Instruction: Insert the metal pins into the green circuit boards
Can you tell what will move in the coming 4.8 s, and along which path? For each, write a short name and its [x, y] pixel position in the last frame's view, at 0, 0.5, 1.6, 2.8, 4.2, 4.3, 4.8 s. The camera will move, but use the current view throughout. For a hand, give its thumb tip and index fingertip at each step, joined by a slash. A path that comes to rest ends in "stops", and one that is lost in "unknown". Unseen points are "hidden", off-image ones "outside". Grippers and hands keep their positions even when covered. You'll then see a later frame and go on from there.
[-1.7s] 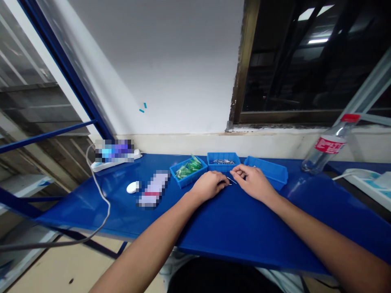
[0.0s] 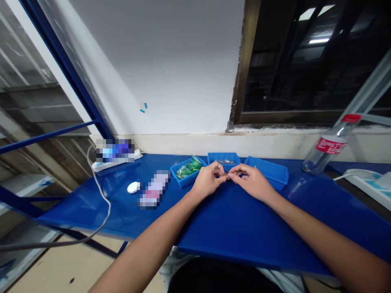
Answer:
left hand: [229, 178]/[223, 175] [229, 176]/[225, 171] [225, 169]/[225, 168] [225, 168]/[226, 169] [232, 174]/[231, 175] [232, 174]/[232, 178] [227, 181]/[228, 177]
right hand: [231, 174]/[229, 175] [235, 174]/[234, 177] [234, 164]/[233, 168] [233, 178]/[225, 178] [234, 177]/[229, 176] [233, 176]/[229, 176] [230, 177]/[230, 175]

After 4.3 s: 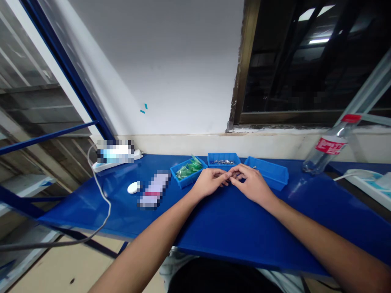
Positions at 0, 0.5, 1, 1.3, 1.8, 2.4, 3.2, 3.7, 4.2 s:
left hand: [232, 175]/[232, 178] [227, 181]/[228, 177] [231, 175]/[230, 179] [227, 180]/[228, 178] [227, 178]/[226, 172] [219, 176]/[227, 173] [229, 177]/[231, 175] [230, 177]/[232, 175] [228, 181]/[230, 164]
right hand: [233, 177]/[229, 176] [230, 177]/[230, 176] [232, 177]/[229, 177] [230, 177]/[229, 176] [231, 179]/[228, 175] [248, 166]/[246, 166] [237, 178]/[230, 173] [231, 179]/[228, 177] [231, 177]/[228, 176]

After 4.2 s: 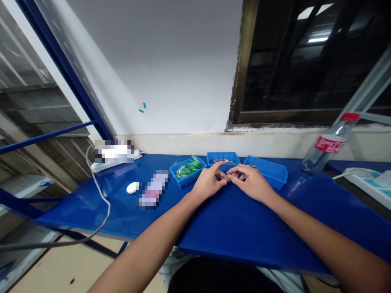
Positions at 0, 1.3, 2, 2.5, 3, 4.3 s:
blue plastic bin: [268, 172] [268, 172] [268, 172] [268, 172] hidden [243, 171]
thin metal pin: hidden hidden [223, 174] [231, 158] hidden hidden
left hand: [228, 181]/[229, 163] [229, 171]/[229, 170] [225, 178]/[222, 172] [224, 174]/[222, 170] [235, 187]/[231, 178] [237, 195]/[226, 166]
right hand: [231, 176]/[227, 176] [236, 171]/[230, 168] [232, 176]/[228, 177] [234, 161]/[235, 171] unknown

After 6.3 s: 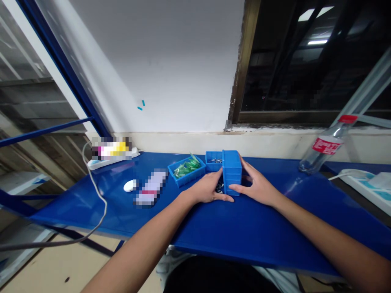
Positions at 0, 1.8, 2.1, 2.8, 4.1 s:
blue plastic bin: [232, 172] [264, 150] [271, 148] hidden [260, 169]
bunch of short metal sleeves: [220, 186] [228, 188] [228, 188] [226, 187] [221, 186]
left hand: [234, 204]/[235, 171] [241, 201]/[240, 184] [240, 198]/[239, 190] [238, 196]/[234, 191] [232, 194]/[229, 190]
right hand: [232, 186]/[239, 152] [255, 164]/[272, 141] [262, 159]/[279, 140] unknown

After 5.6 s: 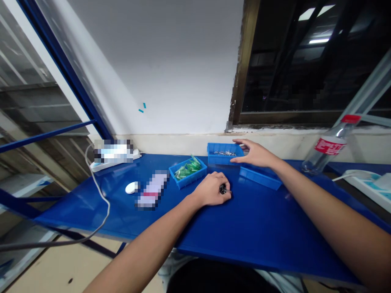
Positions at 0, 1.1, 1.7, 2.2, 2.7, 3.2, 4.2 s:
blue plastic bin: [225, 154] [249, 175] [239, 175] [229, 173] [230, 172] [248, 156] [225, 154]
bunch of long metal pins: [225, 153] [242, 179] [228, 188] stops
left hand: [230, 194]/[228, 192] [243, 209]/[230, 166] [242, 207]/[236, 174] [240, 206]/[239, 174] [240, 205]/[239, 176] [241, 195]/[234, 164] [213, 165]/[213, 157]
right hand: [233, 160]/[232, 140] [256, 181]/[256, 141] [236, 180]/[252, 140] [227, 184]/[233, 152] [229, 184]/[232, 151] [249, 165]/[258, 136] [236, 165]/[234, 156]

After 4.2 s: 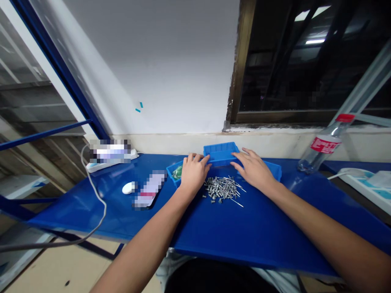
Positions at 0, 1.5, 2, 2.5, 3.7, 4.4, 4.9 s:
blue plastic bin: [175, 174] [190, 171] [187, 173] [189, 177] [185, 182] stops
bunch of green circuit boards: [178, 172] [191, 165] [187, 169] [192, 169] [190, 174] stops
left hand: [210, 165]/[211, 157] [195, 178]/[185, 154] [189, 182]/[175, 162] [190, 189]/[181, 163] [189, 191]/[187, 168] stops
right hand: [234, 164]/[231, 155] [237, 170]/[235, 160] [208, 172]/[207, 151] [190, 183]/[194, 151] [188, 192]/[187, 153] [189, 188]/[183, 154] [188, 180]/[182, 162]

